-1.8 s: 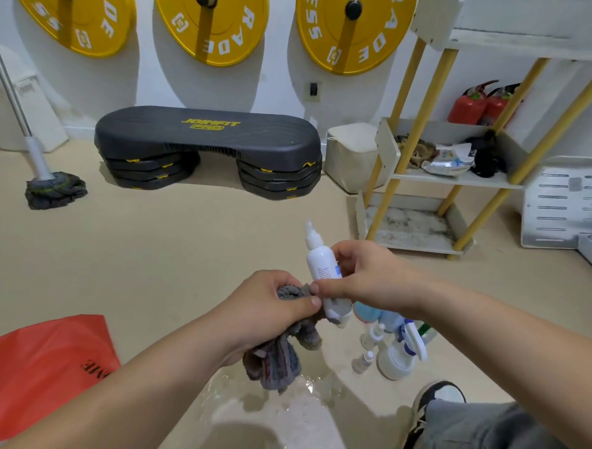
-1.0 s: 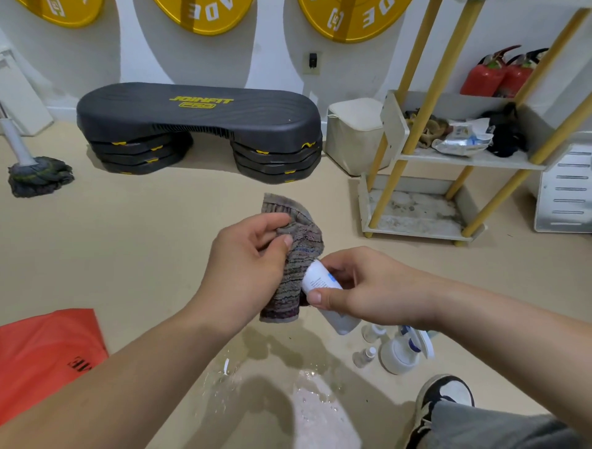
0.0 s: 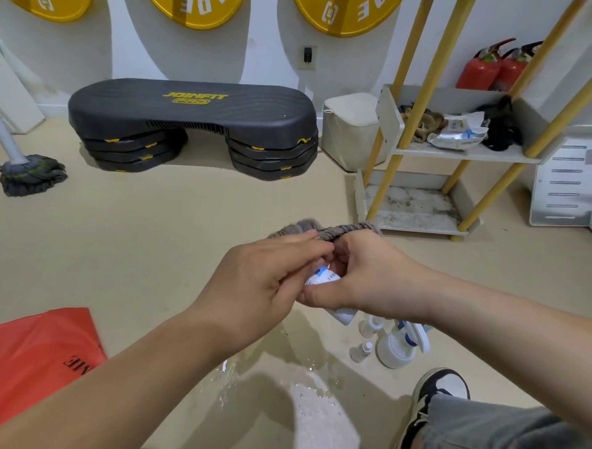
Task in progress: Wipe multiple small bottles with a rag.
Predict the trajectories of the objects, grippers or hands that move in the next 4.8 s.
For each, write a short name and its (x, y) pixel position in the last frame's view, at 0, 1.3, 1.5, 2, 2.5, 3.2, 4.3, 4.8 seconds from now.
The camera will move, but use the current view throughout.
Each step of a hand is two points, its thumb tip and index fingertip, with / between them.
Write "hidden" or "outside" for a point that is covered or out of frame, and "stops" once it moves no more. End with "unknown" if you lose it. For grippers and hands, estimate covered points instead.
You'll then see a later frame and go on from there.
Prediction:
striped gray rag: (319, 231) (278, 243) (295, 283) (315, 311) (316, 280) (309, 320) (310, 318) (313, 294)
small white bottle with blue label: (328, 287) (304, 248) (306, 249) (303, 265) (318, 285) (315, 278) (316, 266) (338, 246)
left hand: (310, 260)/(330, 245) (285, 220)/(312, 223) (287, 233)/(329, 241) (307, 235)/(326, 263) (322, 255)/(332, 249) (320, 259)/(336, 263) (316, 256)/(332, 263) (317, 267)/(325, 252)
right hand: (301, 292)/(339, 287) (291, 266)/(291, 251) (300, 257)/(295, 248) (339, 209)/(335, 224) (321, 219)/(349, 247) (323, 225)/(338, 241) (331, 237)/(338, 246) (336, 228)/(346, 238)

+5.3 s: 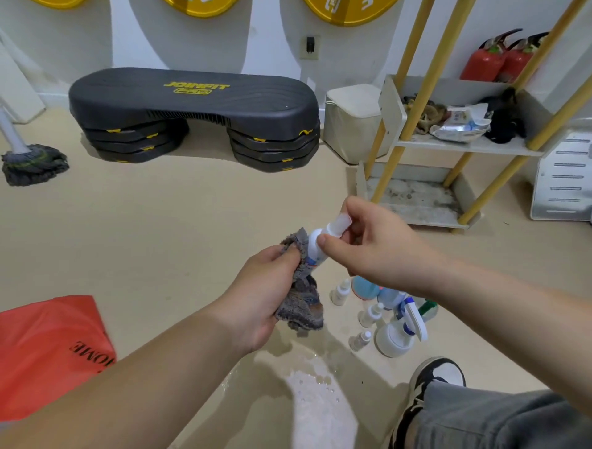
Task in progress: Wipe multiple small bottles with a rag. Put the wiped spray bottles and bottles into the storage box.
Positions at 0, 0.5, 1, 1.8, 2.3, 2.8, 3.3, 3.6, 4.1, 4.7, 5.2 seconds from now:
striped gray rag: (300, 292) (313, 286) (321, 301) (330, 413) (333, 334) (322, 349) (318, 344) (317, 398) (203, 345) (187, 315) (294, 311)
small white bottle with blue label: (321, 243) (337, 226) (351, 225) (385, 357) (392, 367) (398, 366) stops
left hand: (298, 250)/(310, 260) (325, 258)/(336, 232) (334, 242)/(350, 255) (364, 399)/(350, 389) (326, 350)/(329, 347) (318, 400)/(325, 377) (324, 385)/(339, 356) (314, 445)/(329, 425) (231, 361)/(218, 344) (222, 311)/(206, 302) (290, 346)/(300, 325)
right hand: (322, 237)/(345, 237) (332, 238)/(338, 242) (340, 246)/(347, 250) (385, 355)/(397, 361) (399, 360)/(407, 361) (351, 365)/(358, 374) (343, 371)/(344, 386) (322, 367)/(321, 382) (261, 346)/(258, 354) (267, 324)/(263, 327) (308, 346)/(303, 346)

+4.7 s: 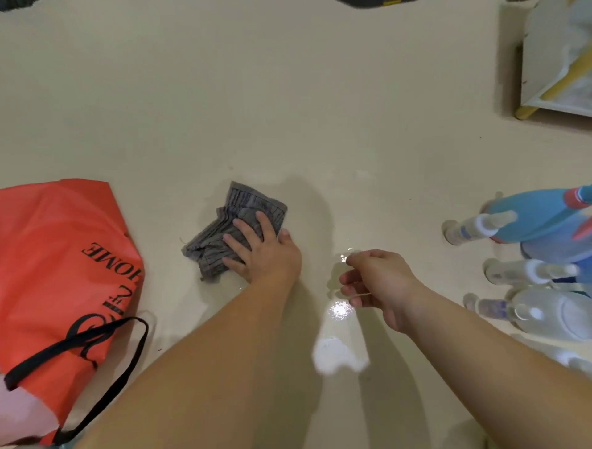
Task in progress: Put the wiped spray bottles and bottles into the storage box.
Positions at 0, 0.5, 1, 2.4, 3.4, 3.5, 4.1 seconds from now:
striped gray rag: (233, 227) (379, 244) (368, 304) (568, 188) hidden hidden hidden
left hand: (281, 229)/(258, 212) (374, 291)/(391, 263) (385, 300)/(390, 304) unknown
right hand: (354, 263)/(346, 265) (411, 303)/(402, 301) (415, 310)/(408, 321) unknown

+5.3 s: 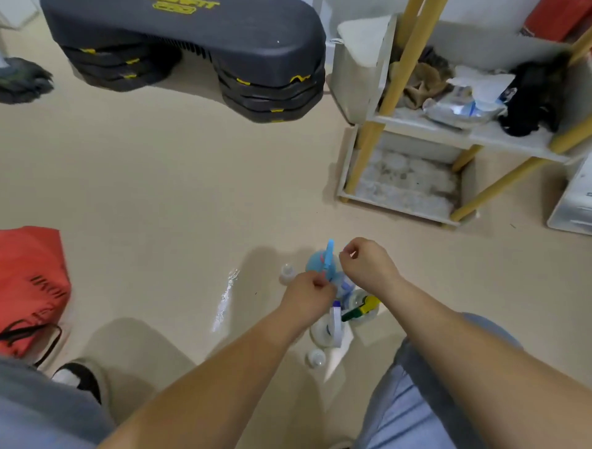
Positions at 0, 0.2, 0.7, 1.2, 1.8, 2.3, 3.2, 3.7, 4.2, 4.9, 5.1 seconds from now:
blue spray bottle with pink trigger: (321, 262) (321, 262) (321, 262) (331, 263) (333, 263) (377, 236) hidden outside outside outside outside
lavender spray bottle with white trigger: (343, 284) (343, 284) (343, 284) (352, 280) (360, 269) (410, 255) hidden outside outside outside outside
white spray bottle with navy collar: (329, 329) (334, 313) (336, 319) (336, 316) (336, 319) (377, 296) hidden outside outside outside outside
clear spray bottle with yellow-green trigger: (361, 306) (361, 306) (359, 312) (367, 310) (362, 327) (394, 311) hidden outside outside outside outside
left hand: (331, 288)/(326, 300) (346, 317)/(338, 312) (341, 303)/(310, 285) (337, 257)/(336, 266) (347, 274)/(355, 274) (401, 233)/(404, 243) unknown
right hand: (346, 254)/(345, 257) (355, 285)/(380, 277) (371, 300)/(385, 275) (355, 263)/(361, 269) (359, 277)/(356, 275) (406, 257)/(414, 249) unknown

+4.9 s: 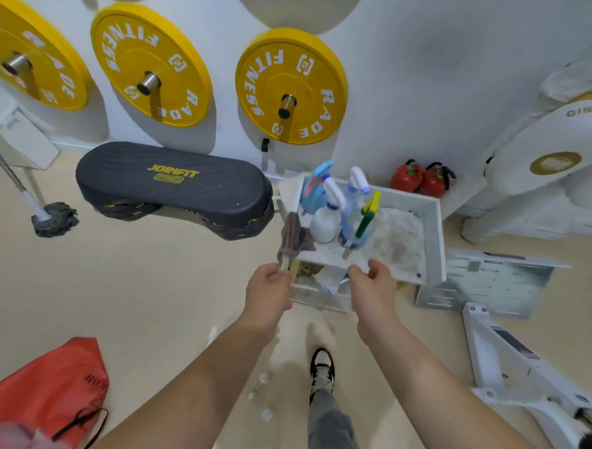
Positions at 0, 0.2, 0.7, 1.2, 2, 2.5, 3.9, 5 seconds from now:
small white bottle with blue label: (267, 415) (267, 415) (267, 415) (264, 415) (270, 385) (270, 386) (511, 284) (436, 213)
small white bottle: (248, 362) (248, 362) (248, 362) (248, 362) (250, 360) (246, 376) (435, 247) (407, 202)
small white bottle: (264, 378) (264, 378) (264, 378) (264, 378) (263, 379) (261, 389) (485, 259) (422, 202)
small white bottle: (253, 394) (253, 394) (253, 394) (252, 398) hidden hidden hidden (413, 196)
left hand: (284, 277)/(283, 268) (230, 366)/(231, 350) (224, 446)/(228, 441) (254, 399)/(255, 386) (248, 366)/(250, 361) (249, 374)/(247, 378) (462, 236)/(457, 248) (418, 190)/(417, 192)
right hand: (354, 266)/(368, 259) (284, 348)/(282, 348) (265, 415)/(264, 418) (260, 418)/(258, 409) (258, 384)/(262, 372) (264, 381)/(262, 382) (516, 244)/(502, 244) (430, 190)/(424, 199)

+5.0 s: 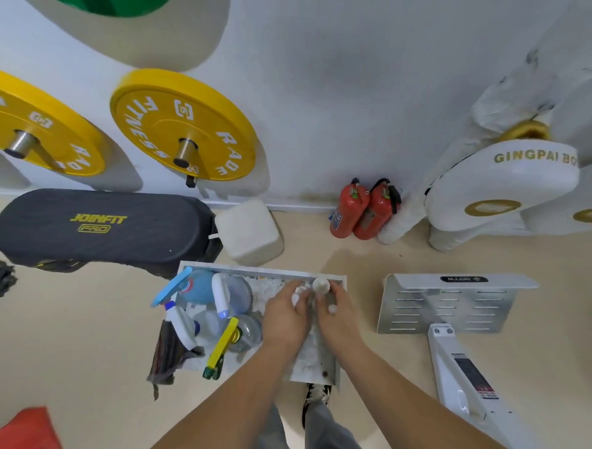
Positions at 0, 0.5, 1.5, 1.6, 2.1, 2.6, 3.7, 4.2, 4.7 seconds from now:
small white bottle with blue label: (332, 308) (331, 316) (326, 319) stops
small white bottle: (296, 298) (293, 315) hidden hidden (265, 290) hidden hidden hidden hidden
blue spray bottle with pink trigger: (191, 287) (191, 287) (191, 287) (191, 287) (195, 285) (194, 287) (165, 294) stops
lavender spray bottle with white trigger: (232, 295) (232, 295) (232, 295) (232, 295) (226, 291) (222, 287) (210, 293) stops
clear spray bottle with yellow-green trigger: (237, 337) (237, 337) (237, 337) (237, 337) (237, 337) (237, 337) (239, 338) (242, 338) (233, 322)
left hand: (304, 288)/(308, 285) (302, 305)/(287, 297) (174, 248)/(182, 240) (149, 254)/(152, 251) (178, 281)/(189, 275) (173, 275)/(191, 267) (153, 326)/(184, 299) (182, 336)/(175, 327) (169, 320)/(182, 311)
right hand: (317, 289)/(320, 288) (320, 307)/(325, 304) (221, 281)/(223, 275) (204, 282)/(213, 269) (223, 283)/(226, 260) (216, 295)/(222, 275) (213, 323)/(235, 317) (228, 369)/(210, 349) (203, 326)/(216, 316)

